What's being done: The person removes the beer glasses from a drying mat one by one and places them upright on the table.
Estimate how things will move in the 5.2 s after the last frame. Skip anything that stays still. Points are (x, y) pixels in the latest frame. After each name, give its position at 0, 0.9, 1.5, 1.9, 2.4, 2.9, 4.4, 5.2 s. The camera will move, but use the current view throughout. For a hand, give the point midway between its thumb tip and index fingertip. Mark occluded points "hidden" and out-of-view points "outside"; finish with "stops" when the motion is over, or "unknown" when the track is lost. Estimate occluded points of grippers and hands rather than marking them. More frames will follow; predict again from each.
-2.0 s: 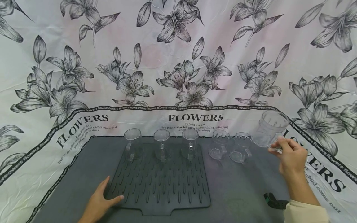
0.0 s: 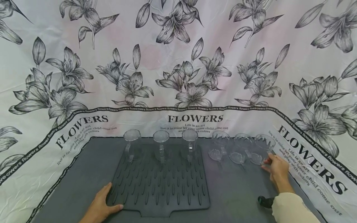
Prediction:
right hand: (270, 155) (268, 154) (285, 149) (287, 145) (275, 142) (260, 140) (221, 135) (208, 139)

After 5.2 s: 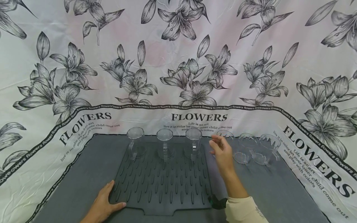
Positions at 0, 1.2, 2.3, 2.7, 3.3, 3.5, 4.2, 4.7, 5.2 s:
clear beer mug with handle: (193, 144) (193, 144) (193, 143) (194, 142) (199, 139) (202, 140) (209, 143) (216, 142) (220, 141)
right hand: (213, 138) (197, 146) (195, 148) (196, 148) (200, 147) (202, 148) (210, 156) (216, 157) (218, 157)

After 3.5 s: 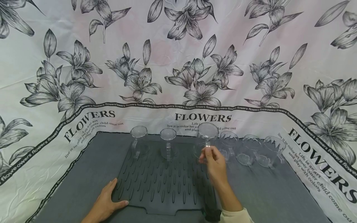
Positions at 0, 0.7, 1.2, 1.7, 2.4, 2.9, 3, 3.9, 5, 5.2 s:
clear beer mug with handle: (207, 141) (214, 144) (221, 143) (226, 142) (216, 146) (215, 145) (216, 146) (207, 147) (195, 139) (196, 139)
right hand: (207, 149) (215, 157) (221, 158) (223, 158) (214, 165) (209, 169) (208, 170) (201, 174) (222, 156) (213, 158)

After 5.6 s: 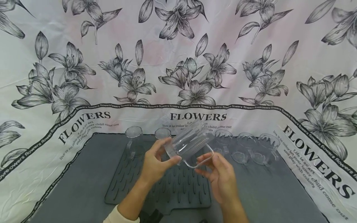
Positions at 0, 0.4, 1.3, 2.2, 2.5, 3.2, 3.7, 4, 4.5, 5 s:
clear beer mug with handle: (189, 141) (189, 144) (192, 148) (225, 153) (231, 158) (241, 171) (238, 177) (237, 180) (235, 182) (235, 183)
left hand: (178, 147) (180, 153) (174, 156) (138, 162) (129, 165) (123, 171) (121, 178) (120, 182) (122, 187) (122, 188)
right hand: (210, 157) (210, 158) (210, 162) (238, 169) (243, 175) (250, 186) (247, 192) (247, 194) (244, 195) (244, 198)

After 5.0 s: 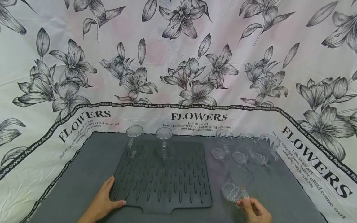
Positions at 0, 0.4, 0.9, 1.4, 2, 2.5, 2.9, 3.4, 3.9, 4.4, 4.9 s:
right hand: (245, 197) (244, 196) (244, 195) (271, 195) (220, 164) (189, 148) (177, 145) (169, 147) (166, 150) stops

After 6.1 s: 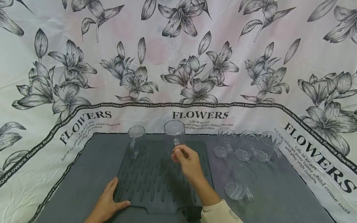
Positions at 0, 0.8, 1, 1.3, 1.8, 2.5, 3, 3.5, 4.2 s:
clear beer mug with handle: (175, 138) (190, 139) (195, 139) (199, 139) (204, 140) (203, 146) (207, 145) (206, 147) (203, 147)
right hand: (177, 150) (192, 153) (196, 154) (201, 155) (206, 155) (204, 160) (202, 162) (202, 165) (198, 166)

